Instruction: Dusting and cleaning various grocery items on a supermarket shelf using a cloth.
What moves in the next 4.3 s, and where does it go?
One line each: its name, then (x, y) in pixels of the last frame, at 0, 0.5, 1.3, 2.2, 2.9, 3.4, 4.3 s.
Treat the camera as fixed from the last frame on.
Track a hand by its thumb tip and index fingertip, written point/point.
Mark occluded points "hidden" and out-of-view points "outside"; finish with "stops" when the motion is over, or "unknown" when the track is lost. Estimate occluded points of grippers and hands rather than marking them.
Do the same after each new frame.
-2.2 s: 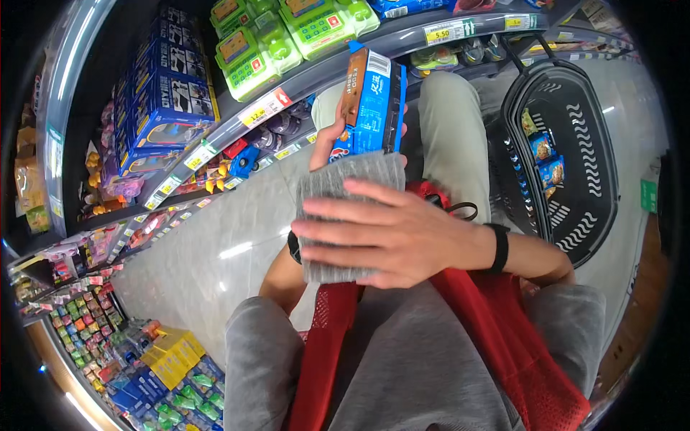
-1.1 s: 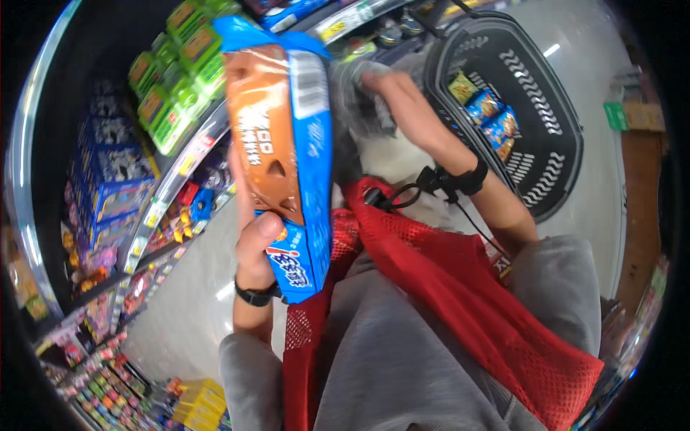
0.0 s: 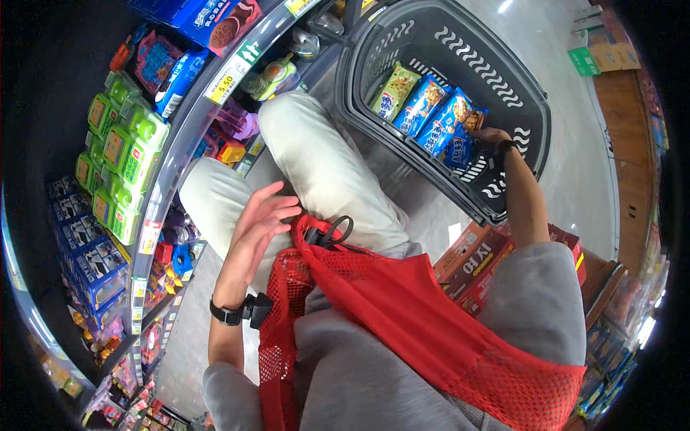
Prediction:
gray striped cloth: hidden hidden (472, 89) (306, 157) (228, 181) (208, 265) (224, 289)
brown and cream cookie pack: hidden hidden hidden hidden (167, 275) (218, 225) (205, 233)
left hand: (278, 219)/(283, 184) (270, 222)/(277, 197) (219, 238)/(216, 213) unknown
right hand: (465, 133)/(469, 142) (467, 148)/(473, 138) (465, 86)/(461, 70) (330, 167)/(284, 144) (244, 182)/(217, 154) (244, 282)/(199, 300) (268, 296)/(219, 317)

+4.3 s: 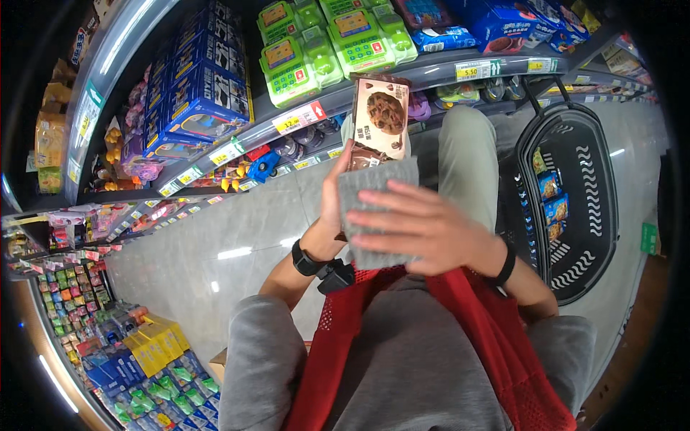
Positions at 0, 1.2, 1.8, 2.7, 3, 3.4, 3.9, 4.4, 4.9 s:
gray striped cloth: (378, 211) (432, 135) (456, 125) (382, 200) (434, 124) (430, 112) (415, 129) (422, 110) (417, 113)
brown and cream cookie pack: (377, 156) (403, 183) (405, 156) (395, 165) (386, 186) (388, 176) (387, 190) (397, 177) (392, 179)
left hand: (345, 144)/(382, 140) (373, 158)/(419, 167) (398, 155)/(394, 129) (360, 157)/(394, 168) (372, 159)/(397, 159) (372, 149)/(408, 146) (362, 164)/(400, 154) (375, 149)/(410, 138) (378, 152)/(401, 140)
right hand: (406, 244)/(358, 231) (448, 176)/(408, 148) (472, 129)/(455, 124) (397, 228)/(367, 197) (437, 116)/(437, 105) (429, 149)/(431, 144) (427, 163)/(407, 141) (432, 139)/(428, 116) (432, 146)/(424, 111)

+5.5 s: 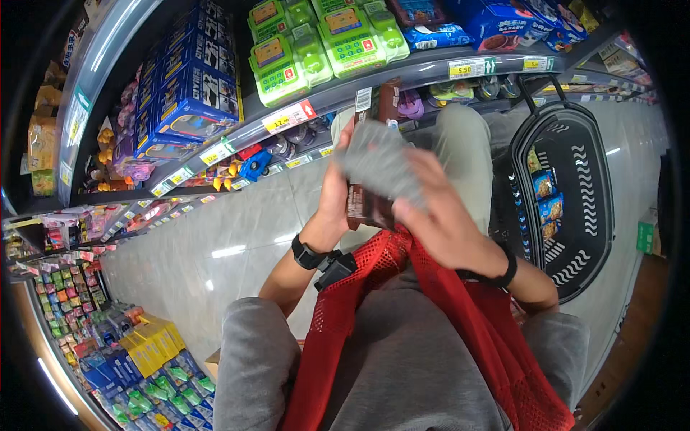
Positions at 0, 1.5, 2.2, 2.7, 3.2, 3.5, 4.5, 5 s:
gray striped cloth: (379, 164) (417, 78) (479, 167) (606, 245) hidden hidden (454, 160) (462, 148)
brown and cream cookie pack: (373, 156) (390, 187) (447, 172) (590, 223) (547, 239) (549, 234) stops
brown and cream cookie pack: hidden (79, 19) hidden hidden hidden hidden (108, 16) (62, 111)
left hand: (339, 132)/(371, 120) (367, 177)/(405, 167) (387, 141)/(439, 171) (453, 198)/(465, 181) (423, 188)/(433, 177) (417, 178)/(426, 171) (96, 53)/(88, 11) (54, 201)/(34, 142)
right hand: (397, 207)/(382, 175) (438, 93)/(425, 80) (473, 139)/(469, 124) (608, 222)/(607, 224) (560, 230)/(562, 223) (551, 221)/(557, 219) (455, 156)/(439, 138) (478, 145)/(474, 139)

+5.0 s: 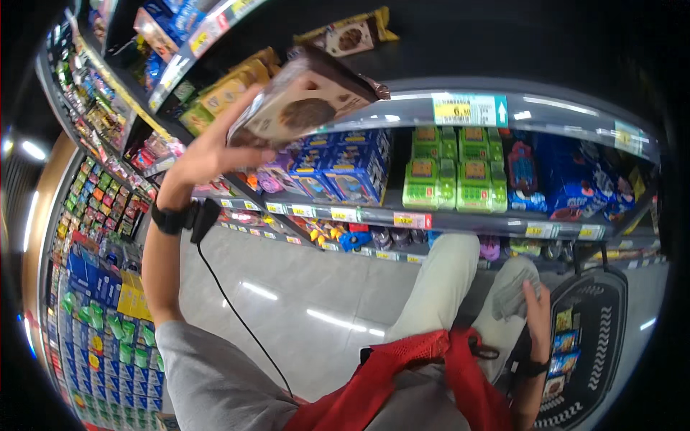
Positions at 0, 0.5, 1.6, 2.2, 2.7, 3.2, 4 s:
gray striped cloth: (513, 289) (525, 251) (477, 262) (487, 250) (482, 254) (485, 253) (492, 258)
brown and cream cookie pack: (296, 105) (450, 259) (452, 274) (453, 270) (451, 272) (452, 274) (457, 279)
left hand: (263, 152)/(265, 99) (433, 240)/(457, 262) (440, 252)/(455, 273) (442, 251)/(459, 271) (438, 251)/(458, 268) (441, 256)/(451, 280) (451, 262)/(466, 272)
right hand: (525, 288)/(525, 285) (530, 251)/(526, 243) (450, 293)/(448, 268) (472, 274)/(469, 247) (466, 276)/(465, 252) (467, 266)/(468, 241) (467, 292)/(469, 262)

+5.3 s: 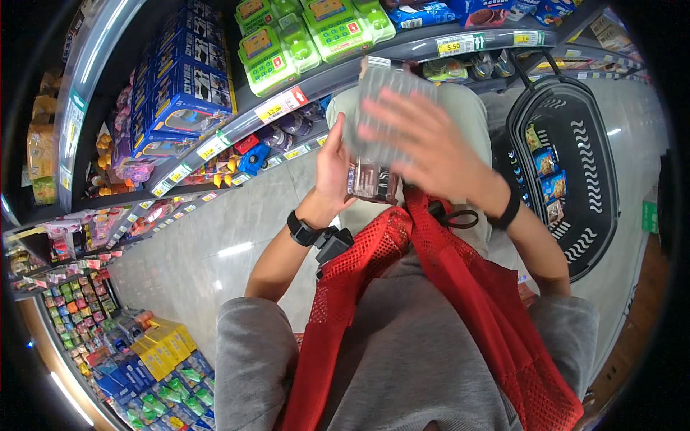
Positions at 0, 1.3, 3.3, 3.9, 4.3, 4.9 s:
gray striped cloth: (392, 114) (398, 80) (450, 80) (386, 139) (400, 102) (459, 95)
brown and cream cookie pack: (377, 135) (375, 139) (396, 157) (380, 142) (384, 147) (392, 131)
left hand: (332, 115)/(377, 108) (346, 120)/(380, 116) (398, 139)/(408, 125) (347, 125)/(374, 120) (359, 117)/(398, 127) (357, 103)/(398, 100)
right hand: (397, 163)/(364, 125) (397, 118)/(367, 83) (451, 122)/(436, 82) (397, 188)/(360, 164) (410, 145)/(380, 117) (467, 91)/(465, 74)

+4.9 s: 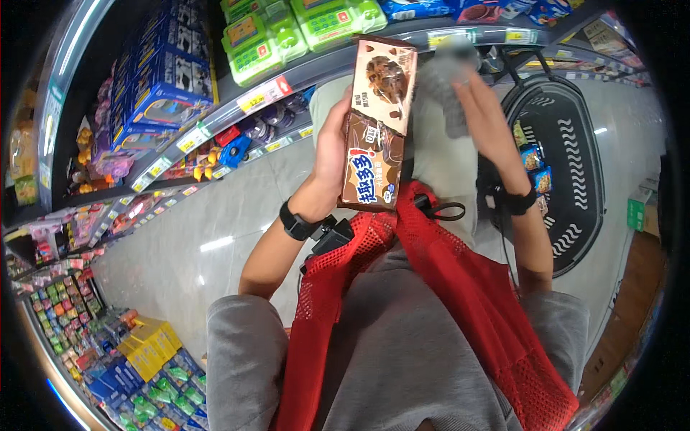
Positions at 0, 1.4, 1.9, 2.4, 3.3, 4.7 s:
gray striped cloth: (447, 88) hidden (553, 178) (502, 169) (482, 176) (475, 177)
brown and cream cookie pack: (378, 124) (530, 222) (552, 228) stops
left hand: (341, 95)/(384, 92) (367, 128)/(386, 117) (397, 401)/(399, 385) (508, 385)/(519, 376) (473, 425)/(489, 387) unknown
right hand: (456, 85)/(453, 68) (531, 225)/(532, 222) (552, 151)/(556, 146) (495, 143)/(497, 130) (471, 154)/(474, 144) (457, 175)/(451, 137)

